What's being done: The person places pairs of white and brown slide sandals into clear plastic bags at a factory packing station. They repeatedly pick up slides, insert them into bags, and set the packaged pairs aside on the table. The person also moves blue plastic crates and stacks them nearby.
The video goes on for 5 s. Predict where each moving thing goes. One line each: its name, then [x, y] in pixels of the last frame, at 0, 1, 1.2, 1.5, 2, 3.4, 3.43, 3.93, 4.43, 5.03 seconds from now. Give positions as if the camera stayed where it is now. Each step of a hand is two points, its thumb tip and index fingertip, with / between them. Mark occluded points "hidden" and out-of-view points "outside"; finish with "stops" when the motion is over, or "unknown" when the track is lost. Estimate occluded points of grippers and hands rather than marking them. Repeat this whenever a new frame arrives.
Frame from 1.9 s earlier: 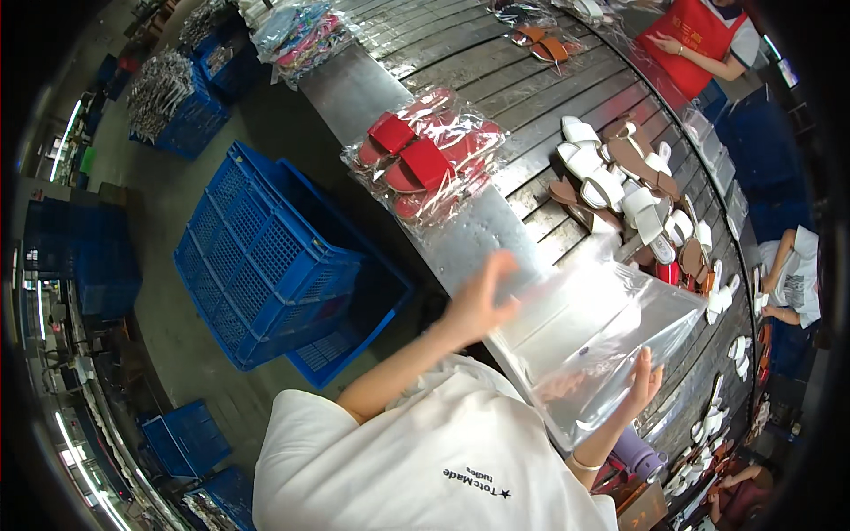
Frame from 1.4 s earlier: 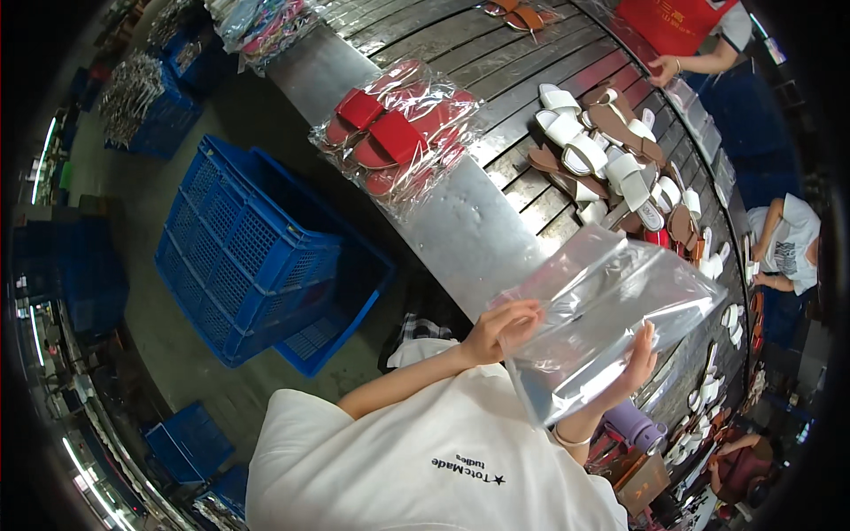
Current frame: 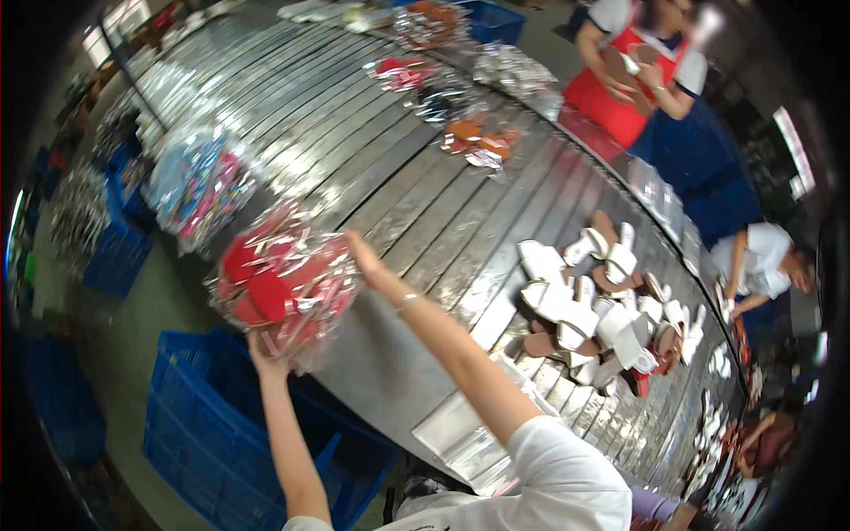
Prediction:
stack of clear plastic bags: [471, 431] [471, 431] [474, 419] [470, 415] [434, 398] [420, 396] stops
blue plastic crate: [219, 431] [219, 431] [219, 431] [219, 431] [219, 431] [223, 464] [224, 459] [236, 460] [212, 503] hidden
left hand: [246, 337]/[257, 325] [527, 453]/[526, 448] [465, 390]/[452, 370] [446, 391]/[430, 376] [393, 378]/[375, 369] outside outside [236, 526]/outside outside unknown
right hand: [339, 233]/[330, 241] [551, 475]/[551, 471] [585, 484]/[585, 485] [589, 489]/[589, 492] [603, 484]/[609, 483] [290, 441]/[290, 406] [280, 434]/[282, 398] [240, 411]/[245, 388] [157, 449]/[161, 435] unknown

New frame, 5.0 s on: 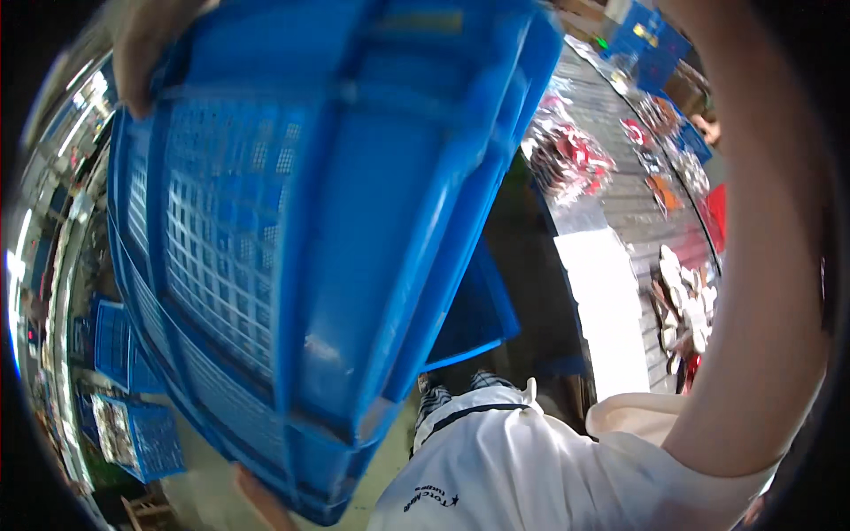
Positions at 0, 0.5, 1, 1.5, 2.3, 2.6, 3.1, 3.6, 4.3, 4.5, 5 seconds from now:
blue plastic crate: [319, 239] [292, 284] [419, 149] [624, 123] [753, 201] [729, 211] stops
blue plastic crate: [475, 312] [475, 312] [475, 312] [475, 312] [475, 312] [475, 312] [414, 273] [399, 264] [408, 271] [401, 241] [521, 129]
left hand: [235, 465]/[242, 448] [322, 443]/[329, 430] [346, 319]/[353, 302] [475, 241]/[486, 227] [677, 271]/[672, 272] [535, 327]/[542, 330] [426, 419]/[429, 418] [421, 406]/[449, 410] [412, 413]/[436, 389] [392, 388]/[418, 360] [392, 317]/[441, 276]
right hand: [336, 91]/[344, 66] [193, 237]/[200, 187] [250, 24]/outside unknown

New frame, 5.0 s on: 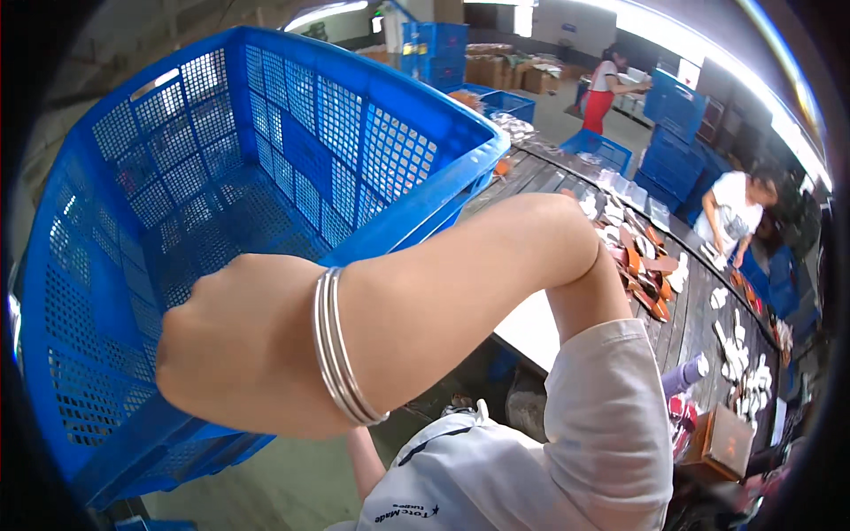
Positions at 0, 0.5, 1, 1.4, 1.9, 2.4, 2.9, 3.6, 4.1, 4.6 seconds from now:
blue plastic crate: [239, 226] [352, 101] [435, 147] [493, 157] [551, 153] [561, 146] [553, 152] [591, 127] hidden hidden
white slide sandal: hidden hidden hidden hidden hidden hidden hidden hidden [559, 175] [573, 256]
left hand: [295, 406]/[317, 356] [348, 308]/[384, 272] [431, 251]/[465, 241] [458, 233]/[495, 232] [487, 209]/[518, 215] unknown
right hand: [254, 383]/[236, 351] [424, 205]/[414, 179] [503, 101]/[499, 94] [522, 93]/[518, 78] [528, 92]/[534, 81] [534, 101]/[541, 92] [533, 106]/[537, 101] [573, 66]/[573, 62] [592, 146]/[595, 139] [568, 279]/[582, 270]

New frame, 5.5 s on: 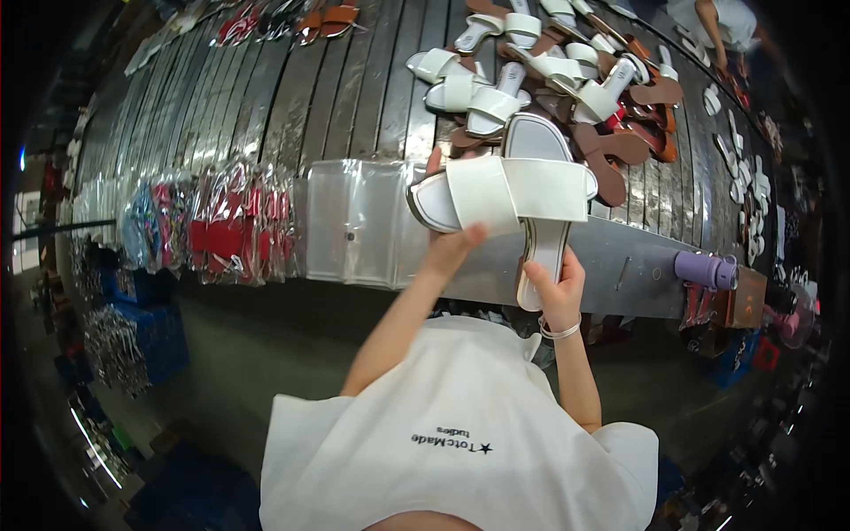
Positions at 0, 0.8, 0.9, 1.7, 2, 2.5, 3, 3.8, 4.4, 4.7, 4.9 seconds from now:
white slide sandal: [545, 199] [490, 210] [473, 215] [448, 249] [475, 239] [579, 234] [535, 251] [574, 211] [617, 177] [564, 204] [553, 216]
white slide sandal: [471, 195] [457, 237] [449, 248] [446, 290] [460, 276] [563, 253] [521, 282] [543, 231] [567, 184] [517, 211] [513, 221]
clear plastic bag: hidden hidden hidden [411, 217] [430, 220] [473, 218] [471, 232] [556, 189] [580, 181] [531, 221] [527, 233]
left hand: [470, 219]/[424, 163] [421, 210]/[415, 200] [409, 211]/[404, 199] [399, 223]/[402, 210] [448, 230]/[457, 214] [481, 197]/[484, 186] [477, 226]/[478, 216] [536, 256]/[540, 236] [540, 292]/[549, 261] [523, 268]/[522, 246] [512, 270]/[512, 256]
right hand: [536, 256]/[544, 248] [494, 250]/[502, 238] [487, 251]/[499, 236] [471, 275]/[479, 253] [479, 272]/[488, 252] [581, 252]/[564, 256] [543, 281]/[548, 272] [552, 240]/[556, 233] [588, 198]/[589, 194] [544, 223]/[553, 213] [536, 252]/[565, 221]

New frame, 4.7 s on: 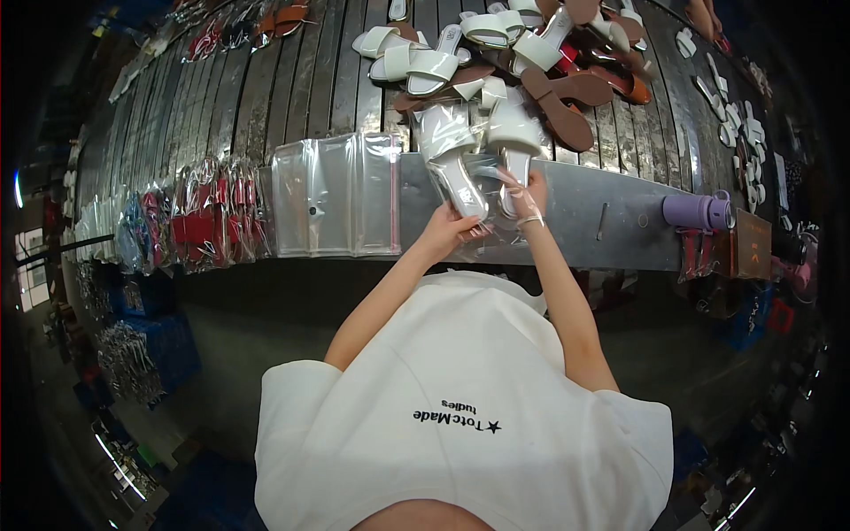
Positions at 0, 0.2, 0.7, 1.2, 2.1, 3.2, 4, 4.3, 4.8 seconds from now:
white slide sandal: [513, 149] [507, 165] [510, 152] [510, 152] [607, 211] [617, 205] stops
white slide sandal: [450, 157] [455, 171] [454, 152] [454, 152] [562, 204] [576, 192] stops
clear plastic bag: [483, 173] [485, 188] [487, 179] [477, 178] [584, 216] [597, 204] stops
white slide sandal: [434, 64] [434, 64] [434, 64] [434, 64] [434, 64] [434, 64] [411, 95] [395, 82] [431, 216]
white slide sandal: [392, 65] [392, 65] [392, 65] [392, 65] [392, 65] [540, 184] [505, 87] [450, 38] [436, 191]
left hand: [477, 219]/[477, 198] [471, 226]/[472, 213] [434, 229]/[446, 235] [421, 228]/[434, 210] [454, 102]/[449, 64] [439, 192]/[437, 167] [370, 123]/[409, 102] [368, 124]/[369, 98] [372, 193]/[367, 181]
right hand: [497, 173]/[510, 164] [500, 206]/[526, 171] [441, 245]/[444, 236] [565, 281]/[558, 267] [614, 244]/[616, 250] [592, 203]/[552, 182] [501, 148]/[500, 148] [443, 118]/[439, 106] [457, 222]/[470, 196]

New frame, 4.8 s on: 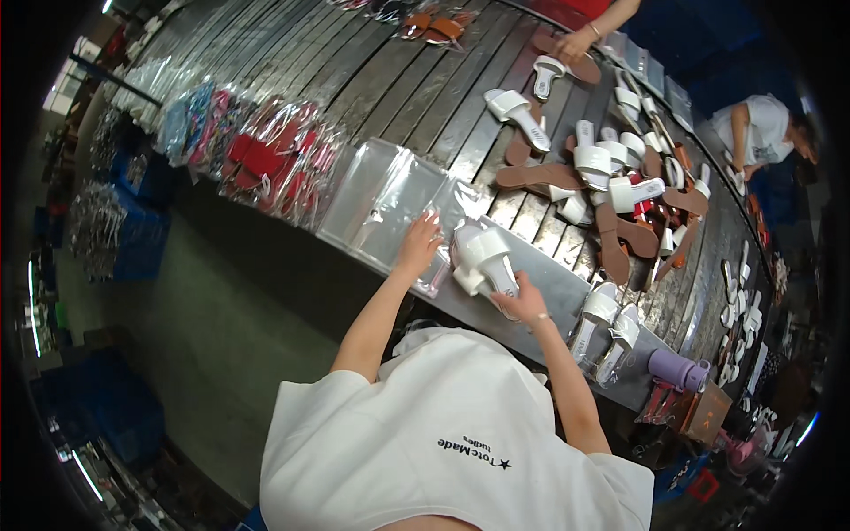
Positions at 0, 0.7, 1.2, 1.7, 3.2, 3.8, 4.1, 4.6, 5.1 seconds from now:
white slide sandal: [470, 276] [452, 264] [539, 201] [569, 211] [515, 234] [515, 234] [515, 234] [492, 256] [557, 284]
white slide sandal: [489, 259] [469, 241] [587, 204] [624, 227] [554, 251] [552, 256] [552, 256] [532, 281] [572, 280]
clear plastic bag: [445, 228] [450, 234] [570, 183] [589, 232] [521, 268] [520, 268] [521, 271] [508, 276] [564, 282]
left hand: [437, 230]/[438, 218] [469, 254]/[485, 242] [510, 300]/[517, 267] [512, 302]/[523, 303] [470, 296]/[472, 303] [460, 292]/[467, 301] [451, 282]/[457, 278] [462, 273]/[461, 279] [548, 289]/[557, 258]
right hand: [496, 295]/[513, 278] [473, 282]/[482, 269] [556, 253]/[566, 250] [587, 255]/[591, 258] [531, 279]/[551, 282] [461, 310]/[467, 309] [521, 426]/[522, 419] [531, 321]/[531, 321] [577, 300]/[593, 294]

